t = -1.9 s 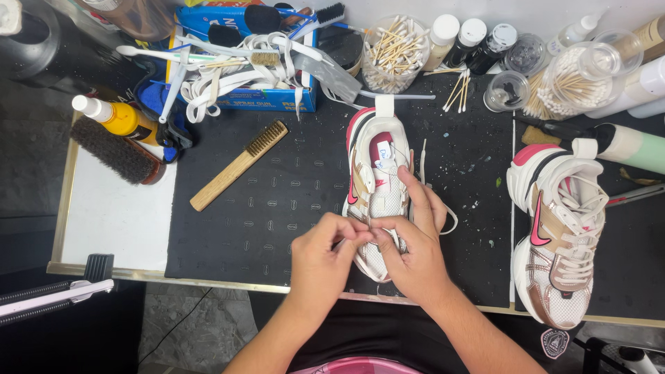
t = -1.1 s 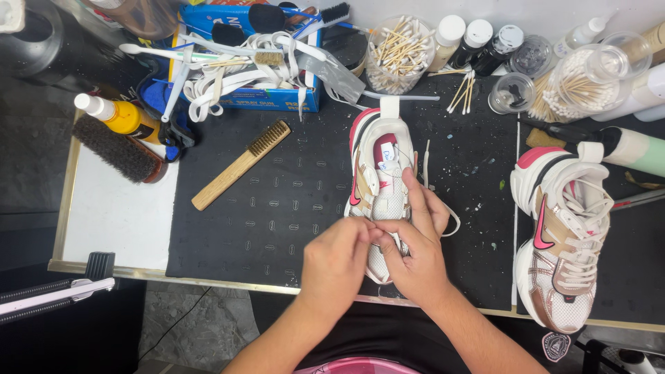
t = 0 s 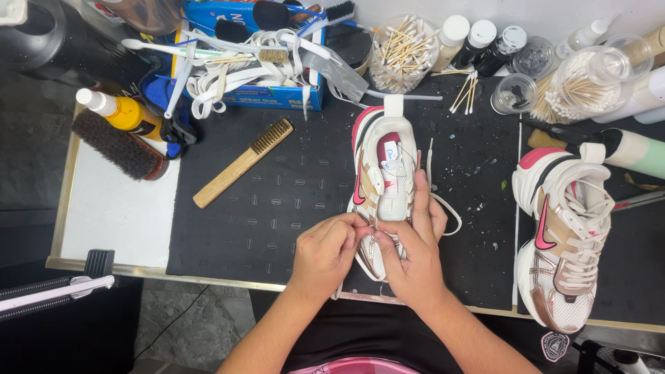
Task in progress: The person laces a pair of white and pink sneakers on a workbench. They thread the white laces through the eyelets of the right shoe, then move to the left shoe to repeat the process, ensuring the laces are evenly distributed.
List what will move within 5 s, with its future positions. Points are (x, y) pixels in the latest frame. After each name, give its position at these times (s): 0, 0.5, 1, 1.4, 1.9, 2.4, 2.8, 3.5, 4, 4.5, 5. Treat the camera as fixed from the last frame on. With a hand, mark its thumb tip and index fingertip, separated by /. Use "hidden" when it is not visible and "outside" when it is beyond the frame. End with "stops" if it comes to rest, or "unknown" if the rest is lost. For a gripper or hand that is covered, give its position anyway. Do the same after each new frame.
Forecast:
white shoelace: (382, 229) (383, 230) (381, 227) (380, 226) (390, 222) (401, 221) (403, 223) (401, 230) (393, 224) (398, 225) (406, 224)
left hand: (364, 230)/(343, 241) (368, 230)/(356, 240) (372, 239)/(382, 214) (371, 236)/(373, 218) (376, 231)/(375, 216) (378, 226)/(376, 219) (379, 226)/(375, 220) (381, 246)/(387, 226) (368, 236)/(367, 229) (379, 236)/(379, 224) (391, 235)/(387, 226)
right hand: (379, 234)/(379, 230) (380, 236)/(379, 230) (385, 232)/(377, 219) (380, 229)/(371, 216) (399, 217)/(398, 214) (543, 185)/(530, 183) (654, 174)/(640, 179) (426, 236)/(430, 218) (410, 222)/(414, 215) (426, 198)/(427, 199) (446, 186)/(446, 188)

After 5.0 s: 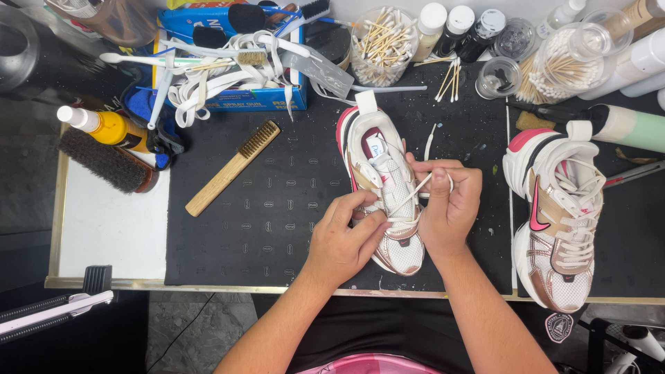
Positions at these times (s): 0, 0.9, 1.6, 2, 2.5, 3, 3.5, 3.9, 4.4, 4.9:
white shoelace: (400, 213) (407, 214) (409, 218) (407, 217) (415, 207) (380, 223) (403, 227) (413, 224) stops
left hand: (386, 225)/(381, 216) (387, 230)/(389, 215) (406, 243)/(403, 216) (398, 255)/(405, 193) (415, 219)/(408, 210) (223, 176)/(215, 177) (425, 250)/(403, 202) (423, 243)/(411, 213) (403, 221)/(407, 210) (405, 217)/(404, 209)
right hand: (437, 172)/(438, 174) (459, 175)/(461, 176) (450, 176)/(452, 179) (462, 176)/(465, 179) (446, 192)/(460, 185) (427, 166)/(437, 151) (448, 209)/(448, 197) (429, 223)/(430, 212) (427, 220)/(431, 213) (419, 221)/(429, 215)

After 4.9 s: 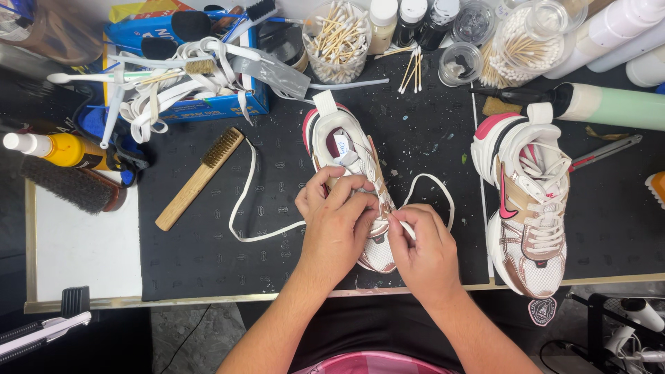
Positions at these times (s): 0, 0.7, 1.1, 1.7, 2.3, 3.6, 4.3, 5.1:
white shoelace: (381, 220) (381, 220) (380, 219) (379, 220) (365, 218) (351, 202) (343, 200) (362, 203)
left hand: (377, 215)/(374, 207) (377, 215)/(376, 206) (376, 216)/(378, 208) (378, 216)/(380, 205) (354, 200)/(352, 196) (177, 203)/(182, 195) outside (377, 221)/(368, 213)
right hand: (391, 217)/(400, 211) (394, 222)/(398, 218) (393, 217)/(394, 212) (384, 215)/(404, 198) (381, 199)/(368, 180) (384, 190)/(358, 155) (383, 191)/(368, 164) (376, 204)/(365, 188)

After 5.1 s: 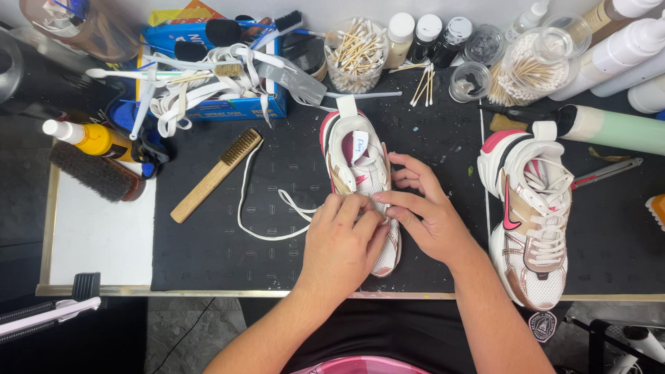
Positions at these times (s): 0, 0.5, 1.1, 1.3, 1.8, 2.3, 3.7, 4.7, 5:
white shoelace: (374, 212) (381, 221) (375, 221) (374, 221) (362, 220) (373, 224) (370, 224) stops
left hand: (388, 229)/(380, 220) (371, 215)/(369, 195) (373, 200)/(362, 188) (373, 214)/(352, 202) (364, 200)/(349, 200) (349, 195)/(333, 203) (176, 189)/(201, 193) (352, 225)/(346, 227) (356, 223)/(348, 221)
right hand: (387, 214)/(378, 198) (399, 217)/(388, 207) (389, 212)/(389, 206) (390, 215)/(386, 206) (354, 237)/(356, 220) (394, 252)/(411, 247) (372, 242)/(370, 219) (370, 226)/(368, 216) (372, 225)/(368, 213)

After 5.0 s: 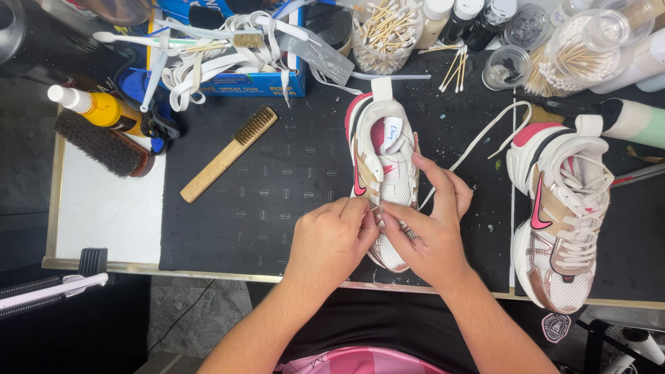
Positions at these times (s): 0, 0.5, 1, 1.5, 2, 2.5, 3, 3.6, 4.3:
white shoelace: (380, 214) (383, 214) (382, 214) (381, 213) (383, 216) (385, 213) (401, 208) (404, 209) (405, 214)
left hand: (370, 214)/(362, 212) (379, 216)/(372, 202) (375, 212)/(368, 204) (371, 219)/(367, 207) (372, 219)/(384, 193) (376, 210)/(384, 192) (375, 203)/(377, 196) (378, 200)/(383, 190) (387, 225)/(381, 204)
right hand: (386, 217)/(383, 204) (388, 217)/(385, 205) (386, 216)/(386, 205) (391, 210)/(388, 199) (392, 212)/(385, 201) (387, 208)/(386, 202) (581, 177)/(566, 176) (655, 172)/(653, 164) (433, 222)/(432, 207)

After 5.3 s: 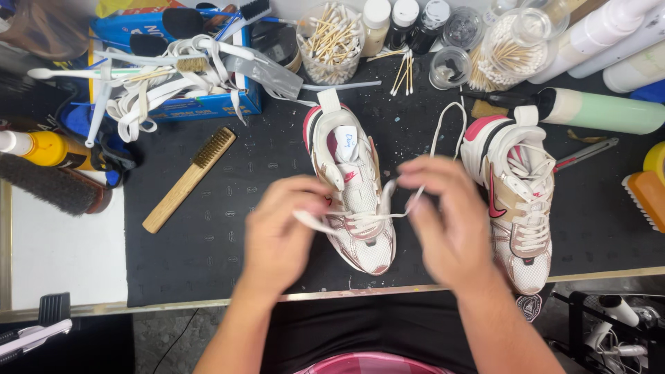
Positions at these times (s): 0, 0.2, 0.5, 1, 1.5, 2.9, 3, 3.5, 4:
white shoelace: (364, 217) (357, 217) (360, 216) (369, 218) (380, 215) (373, 218) (372, 219) (373, 220) (355, 214)
left hand: (315, 210)/(319, 211) (224, 184)/(241, 191) (243, 193)/(222, 177) (352, 217)/(352, 207) (371, 216)/(371, 203) (375, 213)/(370, 204) (375, 213)/(369, 203) (375, 212)/(370, 204) (318, 189)/(317, 190)
right hand: (405, 206)/(404, 182) (452, 175)/(440, 156) (447, 160)/(441, 137) (426, 168)/(424, 160) (395, 213)/(394, 204) (383, 210)/(392, 209) (382, 211)/(396, 213) (378, 207)/(389, 172) (376, 193)/(371, 167)

